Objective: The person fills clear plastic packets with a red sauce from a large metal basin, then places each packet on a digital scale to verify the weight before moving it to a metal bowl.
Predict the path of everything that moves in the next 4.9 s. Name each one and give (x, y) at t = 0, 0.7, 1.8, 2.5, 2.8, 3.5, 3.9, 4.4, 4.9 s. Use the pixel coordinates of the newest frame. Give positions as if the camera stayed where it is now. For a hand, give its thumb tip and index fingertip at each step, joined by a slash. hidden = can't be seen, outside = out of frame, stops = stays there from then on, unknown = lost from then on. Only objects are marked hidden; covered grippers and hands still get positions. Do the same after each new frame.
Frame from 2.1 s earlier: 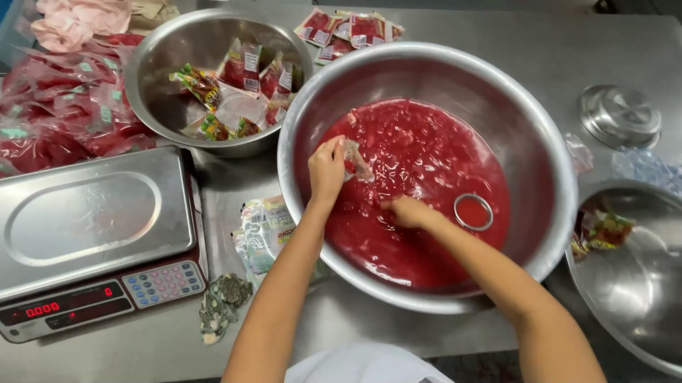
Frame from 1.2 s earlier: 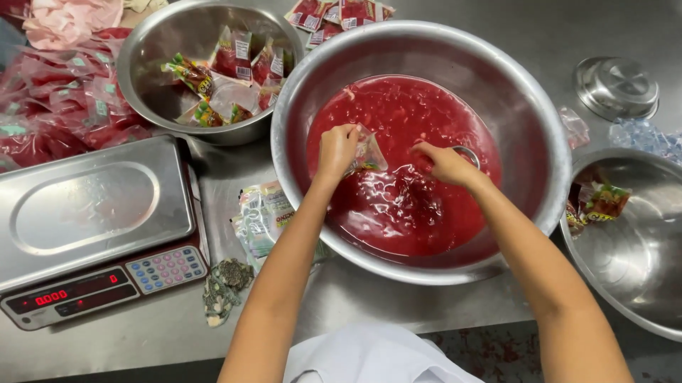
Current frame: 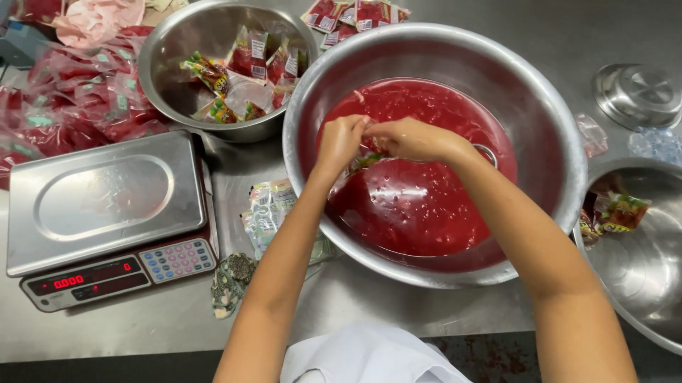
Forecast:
clear printed plastic packet: (362, 161) (109, 197) (116, 197) (306, 128) (379, 146) (143, 171) (111, 199) (116, 196) (117, 193)
left hand: (368, 119)/(373, 120) (140, 173)/(98, 157) (131, 175)/(126, 173) (292, 95)/(302, 96) (375, 115)/(382, 127) (133, 153)/(140, 163) (138, 177)/(115, 161) (156, 178)/(123, 157) (136, 166)/(135, 165)
right hand: (389, 149)/(364, 137) (403, 190)/(399, 184) (401, 162)/(398, 162) (413, 119)/(412, 118) (422, 103)/(425, 98) (424, 152)/(416, 150) (410, 158)/(405, 153) unknown

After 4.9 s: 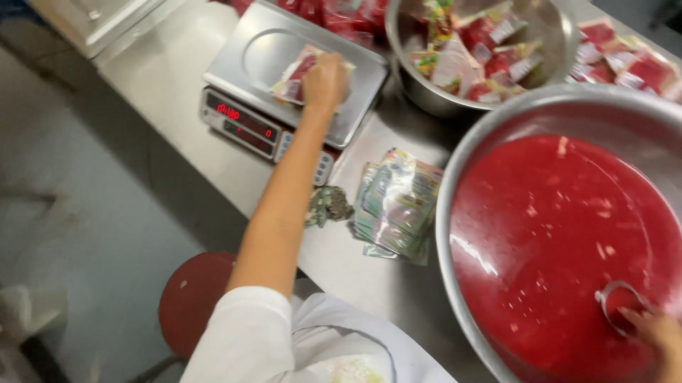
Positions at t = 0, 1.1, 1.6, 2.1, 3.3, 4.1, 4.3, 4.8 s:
clear printed plastic packet: (309, 78) (321, 75) (522, 136) (567, 219) (561, 225) (509, 166) (468, 99) (286, 65)
left hand: (338, 67)/(337, 66) (334, 67)/(334, 59) (542, 92)/(541, 101) (590, 182)/(597, 178) (583, 201)/(581, 204) (537, 131)/(514, 146) (467, 46)/(458, 78) (318, 63)/(310, 36)
right hand: (616, 308)/(628, 296) (547, 224)/(541, 216) (545, 250)/(542, 238) (548, 254)/(545, 248) (597, 232)/(595, 219) (573, 224)/(531, 167) (575, 212)/(572, 172) (624, 269)/(633, 256)

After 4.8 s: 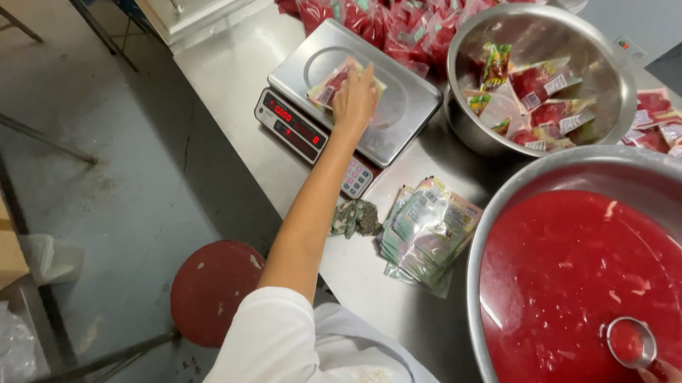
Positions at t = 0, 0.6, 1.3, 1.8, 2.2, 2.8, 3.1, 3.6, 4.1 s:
clear printed plastic packet: (343, 87) (345, 88) (447, 92) (569, 276) (565, 275) (548, 279) (553, 279) (592, 265) (413, 92)
small round metal cup: (631, 343) (628, 333) (598, 308) (583, 312) (610, 324) (666, 305) (636, 284) (578, 342) (578, 342)
left hand: (373, 91)/(371, 65) (377, 97)/(375, 63) (445, 56)/(454, 55) (616, 249)/(617, 248) (609, 260)/(611, 260) (599, 260)/(591, 269) (594, 258)/(587, 267) (637, 236)/(598, 248) (391, 49)/(409, 47)
right hand: (650, 356)/(662, 343) (638, 346)/(659, 348) (594, 313)/(598, 318) (578, 323)/(580, 319) (627, 343)/(624, 336) outside (680, 324)/outside (613, 300)/(613, 274) (436, 99)/(428, 75)

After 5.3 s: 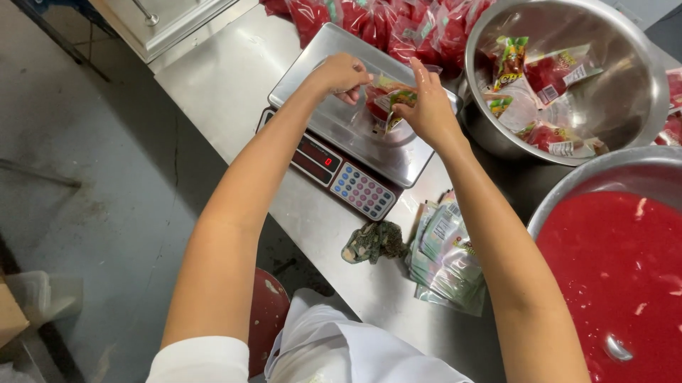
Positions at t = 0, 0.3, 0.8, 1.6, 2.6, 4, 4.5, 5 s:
clear printed plastic packet: (388, 103) (383, 104) (575, 77) (589, 113) stops
clear printed plastic packet: hidden hidden (470, 247) (470, 247) (461, 249) (641, 232) (619, 236) (617, 231)
left hand: (372, 78)/(368, 83) (384, 80)/(375, 95) (305, 102)/(311, 104) (453, 230)/(463, 215) (455, 252)/(457, 253) (643, 221)/outside (624, 227)/(661, 224) (619, 229)/(655, 227)
right hand: (396, 107)/(411, 59) (390, 98)/(394, 101) (599, 66)/(602, 78) (653, 112)/(663, 107) (467, 280)/(464, 266) (651, 324)/(658, 301) (575, 326)/(584, 309) (591, 267)/(590, 272)

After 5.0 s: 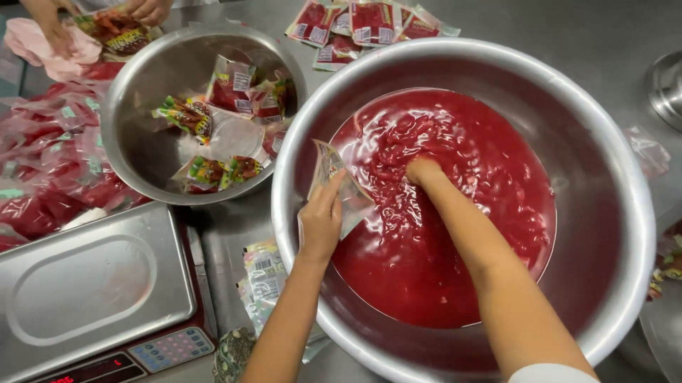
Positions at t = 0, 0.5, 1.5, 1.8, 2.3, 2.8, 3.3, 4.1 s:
clear printed plastic packet: (340, 191) (344, 197) (366, 218) (380, 228) (389, 226) (387, 233) (392, 239) (331, 227)
left hand: (336, 193)/(346, 174) (341, 189)/(352, 171) (368, 193)/(370, 180) (380, 203)/(383, 192) (389, 201)/(394, 193) (379, 192)/(385, 191) (383, 195)/(395, 211) (308, 189)/(319, 181)
right hand: (409, 172)/(415, 173) (390, 228)/(383, 222) (430, 228)/(419, 208) (442, 226)/(433, 205) (448, 219)/(439, 196) (390, 223)/(388, 197) (412, 234)/(383, 219) (446, 215)/(439, 199)

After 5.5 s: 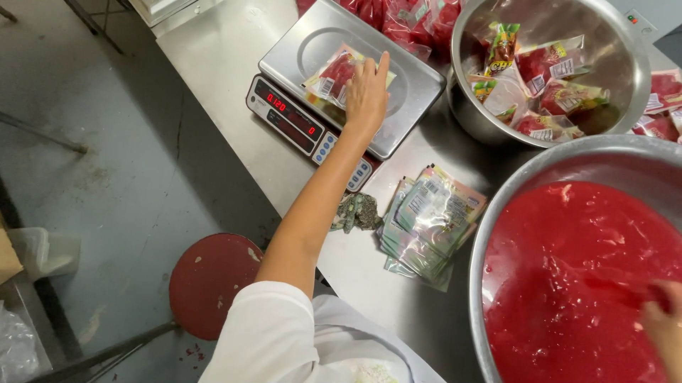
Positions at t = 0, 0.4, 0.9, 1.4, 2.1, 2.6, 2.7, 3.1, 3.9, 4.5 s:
clear printed plastic packet: (343, 81) (346, 85) (345, 88) (353, 85) (478, 102) (597, 265) (587, 267) (533, 160) (346, 78) (342, 77)
left hand: (386, 93)/(385, 54) (375, 78)/(378, 61) (371, 83)/(371, 67) (374, 80)/(377, 62) (484, 60)/(492, 53) (635, 243)/(633, 244) (626, 242)/(627, 245) (541, 119)/(541, 122) (404, 101)/(406, 71) (371, 80)/(372, 55)
right hand: (646, 300)/(642, 287) (570, 274)/(562, 270) (559, 207)/(566, 197) (591, 219)/(607, 203) (661, 244)/(653, 227) outside (644, 282)/(670, 248) (616, 303)/(618, 293) (606, 301)/(628, 300) (633, 295)/(665, 296)

